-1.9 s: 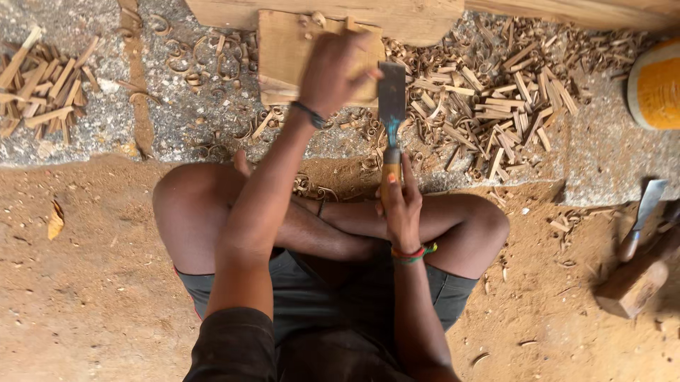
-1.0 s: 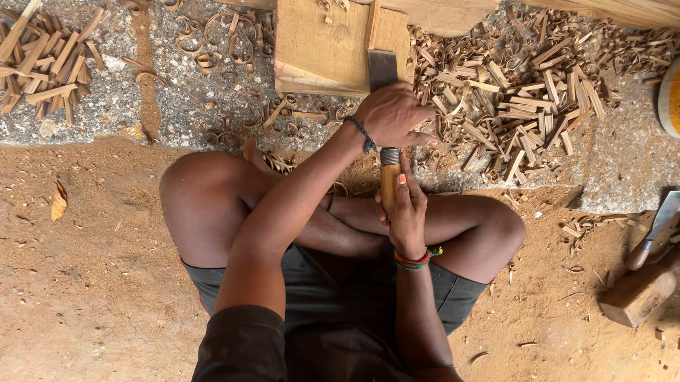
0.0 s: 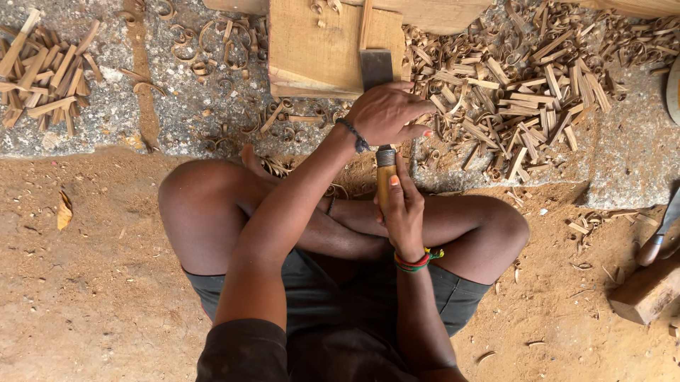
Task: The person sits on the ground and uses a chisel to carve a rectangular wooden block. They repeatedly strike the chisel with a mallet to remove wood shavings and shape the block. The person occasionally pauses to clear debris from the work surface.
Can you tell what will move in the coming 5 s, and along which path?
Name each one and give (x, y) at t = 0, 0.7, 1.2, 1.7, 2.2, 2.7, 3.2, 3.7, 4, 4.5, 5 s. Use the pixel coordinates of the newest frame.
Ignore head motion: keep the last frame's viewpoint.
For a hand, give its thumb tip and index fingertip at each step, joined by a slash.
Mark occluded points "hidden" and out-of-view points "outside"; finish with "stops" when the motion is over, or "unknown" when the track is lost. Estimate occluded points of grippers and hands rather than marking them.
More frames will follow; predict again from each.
wide chisel with yellow wooden handle: (384, 131) (376, 101) (380, 84) (425, 137) (422, 129) (419, 128) (396, 135) (392, 132) (393, 131) (390, 130) (385, 120)
thin wooden strip: (365, 24) (365, 24) (368, 21) (370, 18) (379, 15) (378, 20) stops
left hand: (428, 128)/(429, 108) (421, 103)/(438, 71) (430, 87)/(442, 40) (367, 62)/(362, 33) (379, 57)/(378, 36) (386, 57)/outside (447, 139)/(455, 106) (443, 129)/(428, 120) (442, 127)/(424, 120) (439, 122)/(413, 120) (436, 109)/(407, 111)
right hand: (394, 176)/(397, 154) (379, 144)/(387, 123) (392, 133)/(395, 109) (424, 178)/(431, 156) (422, 172)/(427, 151) (417, 175)/(429, 153) (403, 180)/(409, 156) (400, 175)/(406, 152) (399, 175)/(406, 153) (397, 172)/(403, 150) (382, 160)/(393, 141)

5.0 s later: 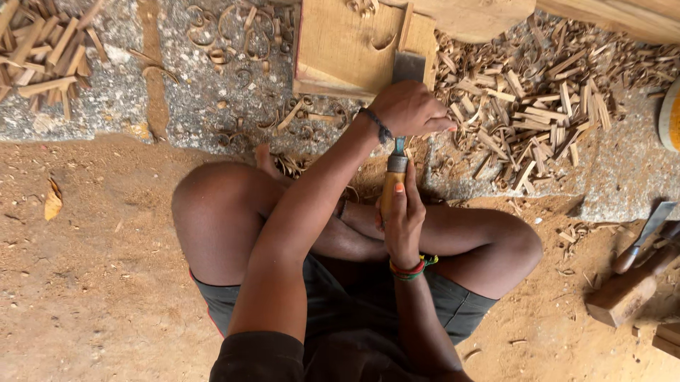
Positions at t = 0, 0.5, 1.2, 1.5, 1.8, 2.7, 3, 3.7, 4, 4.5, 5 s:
wide chisel with yellow wooden handle: (401, 138) (412, 103) (433, 138) (417, 150) (416, 143) (407, 146) (407, 142) (403, 130) (405, 116) (417, 99) (496, 156)
left hand: (452, 130)/(421, 128) (466, 96)/(439, 92) (481, 147)/(454, 139) (464, 154)/(442, 150) (464, 145)/(442, 142) (453, 139)/(429, 142) (455, 139)/(428, 137) (453, 130)/(426, 126) (457, 115)/(427, 112) (464, 104)/(435, 99) (419, 97)/(418, 81)
right hand: (401, 186)/(409, 162) (410, 149)/(418, 125) (442, 189)/(443, 162) (426, 198)/(429, 172) (423, 193)/(427, 167) (414, 195)/(419, 169) (412, 192)/(420, 167) (403, 174)/(412, 153) (406, 158)/(415, 135) (417, 144)/(424, 121) (484, 196)/(488, 174)

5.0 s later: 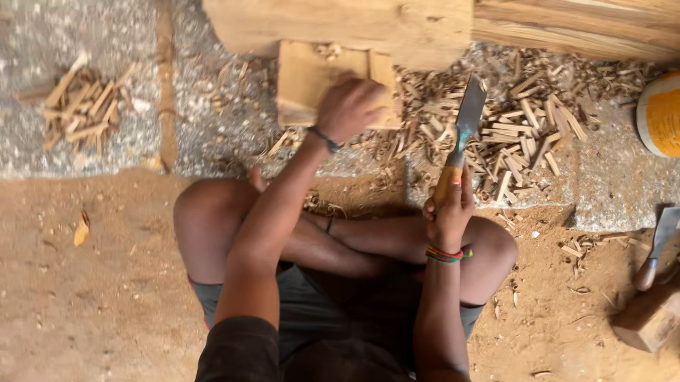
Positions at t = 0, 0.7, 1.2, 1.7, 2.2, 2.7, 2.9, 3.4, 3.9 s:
wide chisel with yellow wooden handle: (461, 140) (424, 128) (418, 126) (392, 153) (385, 151) (381, 148) (380, 145) (378, 123) (380, 118)
left hand: (387, 103)/(382, 90) (369, 93)/(364, 69) (360, 86)/(358, 52) (423, 158)/(425, 129) (420, 152)/(392, 152) (416, 142)/(396, 143) (415, 139)/(394, 138) (412, 126)/(388, 125) (413, 128)/(397, 124)
right hand: (456, 177)/(461, 160) (424, 164)/(430, 148) (418, 166)/(425, 149) (397, 195)/(403, 176) (394, 189)/(397, 171) (388, 184)/(392, 166) (384, 180)/(390, 163) (382, 157)/(386, 143) (387, 156)/(387, 140)

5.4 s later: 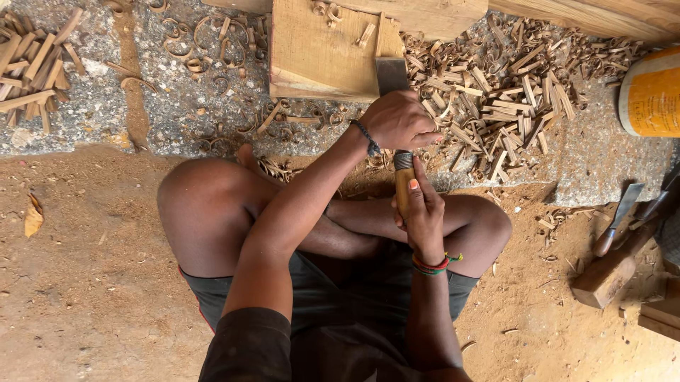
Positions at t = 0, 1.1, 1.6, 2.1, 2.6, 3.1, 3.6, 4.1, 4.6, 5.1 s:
wide chisel with yellow wooden handle: (401, 136) (404, 130) (386, 136) (397, 133) (393, 129) (389, 119) (389, 103) (395, 97) (424, 124) (406, 124)
left hand: (440, 140)/(413, 138) (437, 121)/(411, 126) (420, 124)/(394, 129) (432, 121)/(405, 125) (425, 117)/(399, 123) (424, 109)/(400, 111) (425, 97)/(401, 98) (430, 100)/(408, 97) (385, 80)/(390, 61) (374, 71)/(374, 42)
right hand: (413, 180)/(414, 158) (419, 173)/(419, 151) (391, 180)/(399, 156) (407, 174)/(411, 151) (399, 170)/(404, 147) (397, 157)/(403, 135) (396, 137)/(401, 118) (401, 138)/(405, 117) (419, 167)/(426, 146) (404, 166)/(412, 146)

